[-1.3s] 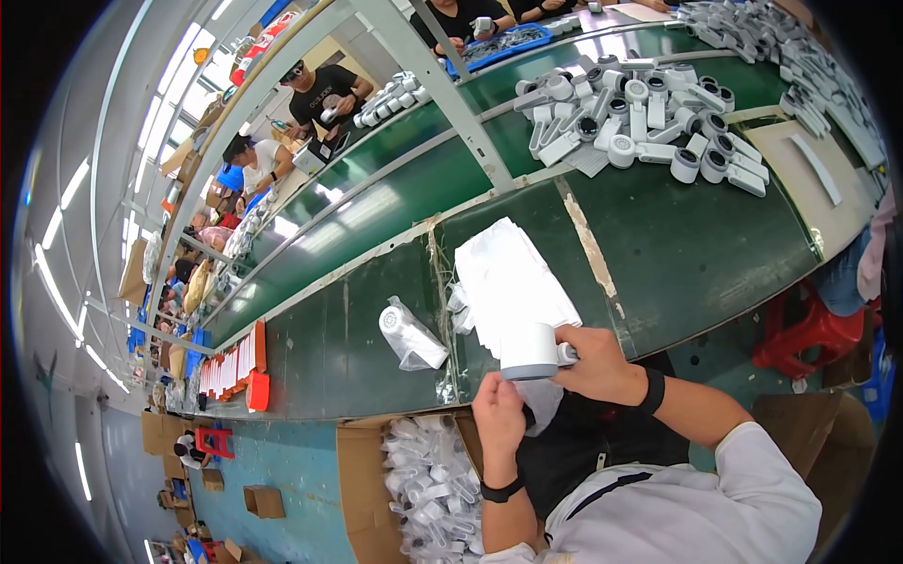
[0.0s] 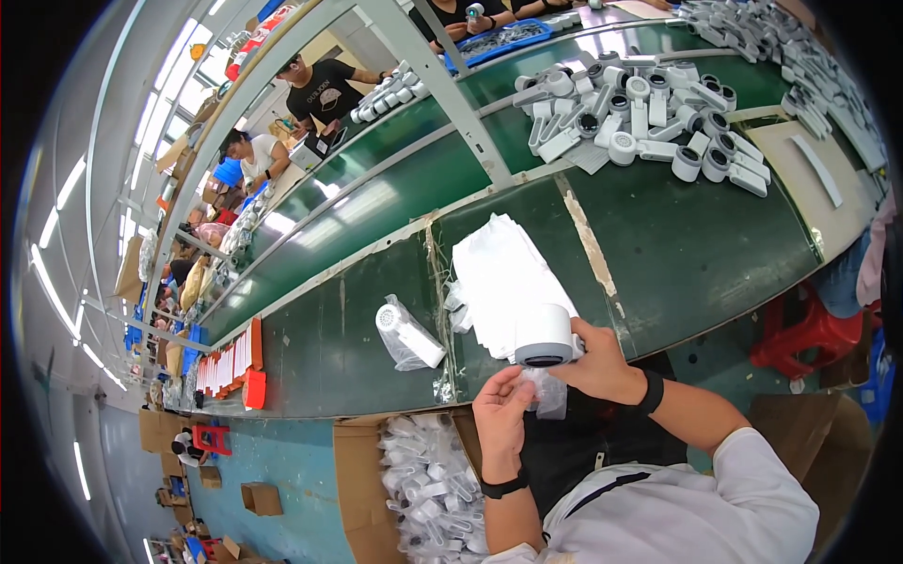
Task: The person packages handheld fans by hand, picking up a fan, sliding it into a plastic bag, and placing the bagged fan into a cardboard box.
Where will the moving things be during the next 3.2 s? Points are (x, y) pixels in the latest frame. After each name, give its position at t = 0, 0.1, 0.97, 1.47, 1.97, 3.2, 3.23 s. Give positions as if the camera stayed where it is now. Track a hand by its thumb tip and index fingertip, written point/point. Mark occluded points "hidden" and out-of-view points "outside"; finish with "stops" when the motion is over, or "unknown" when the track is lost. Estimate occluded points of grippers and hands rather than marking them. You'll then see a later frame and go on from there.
white and gray handheld fan: (545, 337) (544, 337) (569, 323) (552, 348) (566, 344) (563, 318) (564, 317)
clear plastic bag: (543, 392) (543, 389) (519, 375) (519, 377) (527, 380) (572, 329) (572, 329)
left hand: (526, 381)/(519, 366) (529, 381)/(520, 368) (499, 375)/(502, 364) (495, 373)/(505, 369) (483, 371)/(493, 371) (607, 384)/(598, 374) (592, 383)/(583, 375)
right hand: (552, 365)/(557, 332) (552, 366)/(556, 333) (550, 366)/(554, 346) (546, 385)/(554, 351) (575, 383)/(570, 343) (600, 330)/(590, 305) (596, 330)/(586, 310)

